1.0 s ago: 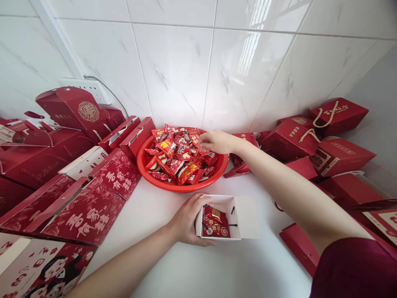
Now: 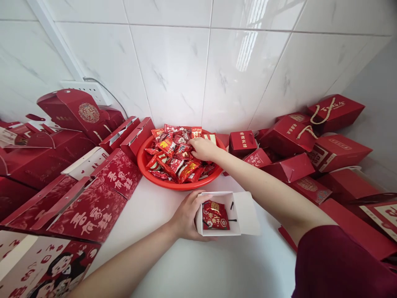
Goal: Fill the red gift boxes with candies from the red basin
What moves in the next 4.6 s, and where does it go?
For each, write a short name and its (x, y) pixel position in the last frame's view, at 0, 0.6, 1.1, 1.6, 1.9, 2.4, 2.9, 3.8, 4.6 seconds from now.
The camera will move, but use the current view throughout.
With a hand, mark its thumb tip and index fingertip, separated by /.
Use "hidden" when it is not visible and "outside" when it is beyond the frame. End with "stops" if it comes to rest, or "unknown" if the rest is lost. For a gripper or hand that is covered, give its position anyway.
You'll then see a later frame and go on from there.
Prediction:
small red gift box with white lining: (219, 215) (218, 212) (215, 209) (219, 207) (223, 211) (238, 238) (229, 236) (218, 236) (174, 230)
left hand: (214, 243)/(211, 196) (215, 238)/(213, 195) (214, 232)/(209, 190) (216, 231)/(209, 185) (221, 236)/(210, 184) (209, 260)/(196, 209) (204, 224)/(210, 207) (222, 256)/(223, 222) (175, 244)/(180, 216)
right hand: (193, 151)/(189, 145) (217, 142)/(214, 147) (201, 163)/(202, 162) (238, 178)/(234, 180) (272, 199)/(265, 188) (281, 268)/(263, 201) (254, 253)/(238, 223) (226, 233)/(224, 207) (221, 263)/(210, 242)

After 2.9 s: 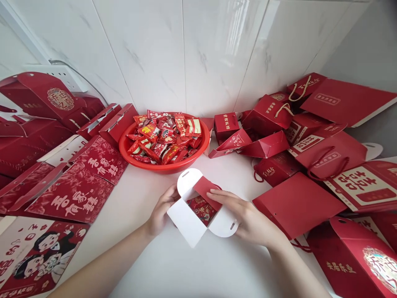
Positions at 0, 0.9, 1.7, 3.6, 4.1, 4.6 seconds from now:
small red gift box with white lining: (202, 208) (192, 209) (152, 207) hidden hidden hidden
small red gift box with cord handle: hidden hidden hidden (219, 91) (219, 91) (203, 148)
left hand: (178, 199)/(187, 185) (194, 224)/(198, 196) (153, 219)/(159, 195) (112, 138)/(123, 97) (158, 163)/(165, 140) (152, 176)/(163, 165)
right hand: (225, 220)/(209, 196) (200, 205)/(200, 185) (194, 230)/(186, 214) (217, 194)/(209, 190) (210, 148)/(212, 139) (231, 133)/(220, 130)

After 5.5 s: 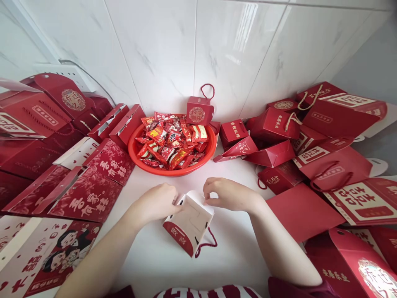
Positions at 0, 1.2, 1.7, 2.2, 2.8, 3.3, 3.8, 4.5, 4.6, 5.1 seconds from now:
small red gift box with cord handle: (189, 223) (193, 204) (199, 207) (200, 204) (194, 197) (189, 197) stops
left hand: (182, 208)/(170, 209) (183, 186)/(179, 194) (202, 241)/(204, 181) (199, 227)/(190, 179) (191, 216)/(183, 178) (189, 218)/(184, 182) stops
right hand: (206, 202)/(209, 203) (206, 197)/(217, 209) (213, 198)/(221, 212) (213, 195)/(223, 209) (207, 178)/(219, 193) (181, 164)/(185, 173) (182, 160)/(177, 165) (178, 170)/(176, 168) (177, 167)/(176, 166) (177, 144)/(180, 146)

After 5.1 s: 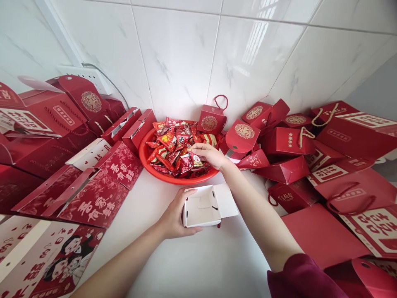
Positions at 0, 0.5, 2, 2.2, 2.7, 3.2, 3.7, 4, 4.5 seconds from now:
small red gift box with cord handle: (202, 207) (202, 207) (203, 207) (203, 208) (207, 211) stops
small candy in red and gold wrapper: hidden (195, 153) (200, 214) (200, 210) stops
left hand: (200, 231)/(196, 191) (200, 231)/(196, 191) (200, 231)/(193, 186) (200, 232)/(196, 188) (202, 237)/(199, 192) (175, 171)/(168, 172) (175, 165)/(169, 167) (176, 128)/(179, 143) (180, 171)/(173, 172)
right hand: (191, 151)/(193, 153) (193, 146)/(195, 149) (211, 183)/(208, 184) (213, 179)/(205, 183) (203, 191)/(201, 194) (215, 194)/(216, 196) stops

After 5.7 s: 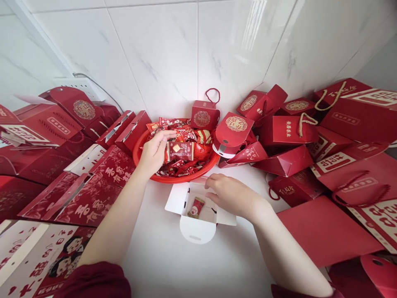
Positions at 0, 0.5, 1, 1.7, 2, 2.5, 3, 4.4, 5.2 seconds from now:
small red gift box with cord handle: (200, 209) (200, 209) (200, 209) (202, 210) (202, 205) (198, 206) (196, 207) (196, 205) (186, 216)
orange-red candy packet: hidden hidden (160, 162) (201, 212) (202, 209) (192, 218) stops
large plain red gift box: (326, 232) (326, 232) (326, 232) (326, 232) (326, 232) (315, 231) (299, 214) (290, 213) (290, 213)
red gift box with round gold emblem: (367, 279) (367, 279) (367, 279) (367, 279) (367, 279) (367, 279) (367, 279) (367, 66) hidden
large red snack packet: (185, 151) (198, 151) stops
left hand: (170, 140)/(179, 135) (169, 169)/(167, 169) (165, 164)/(163, 166) (196, 232)/(200, 215) (197, 223)/(191, 226) (192, 219)/(184, 227) (192, 221)/(180, 229) (189, 223)/(180, 228) (175, 236)/(170, 240)
right hand: (210, 192)/(208, 191) (216, 183)/(214, 182) (218, 182)/(215, 180) (210, 178)/(207, 180) (221, 195)/(217, 196) (316, 261)/(322, 249) (273, 235)/(274, 212) (342, 109)/outside (161, 170)/(158, 174)

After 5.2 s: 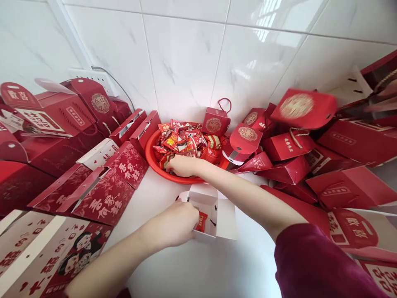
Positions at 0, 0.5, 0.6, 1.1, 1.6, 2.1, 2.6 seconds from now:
small red wrapped candy: hidden hidden hidden hidden (196, 173) (226, 217) (226, 217)
left hand: (193, 232)/(189, 236) (195, 233)/(190, 236) (195, 233)/(190, 237) (195, 231)/(191, 234) (199, 232)/(191, 236) (178, 201)/(173, 214) (197, 240)/(193, 201)
right hand: (175, 168)/(171, 172) (181, 174)/(167, 169) (178, 173)/(169, 168) (170, 170)/(170, 167) (197, 170)/(191, 167) (237, 194)/(226, 194) (238, 228)/(235, 197)

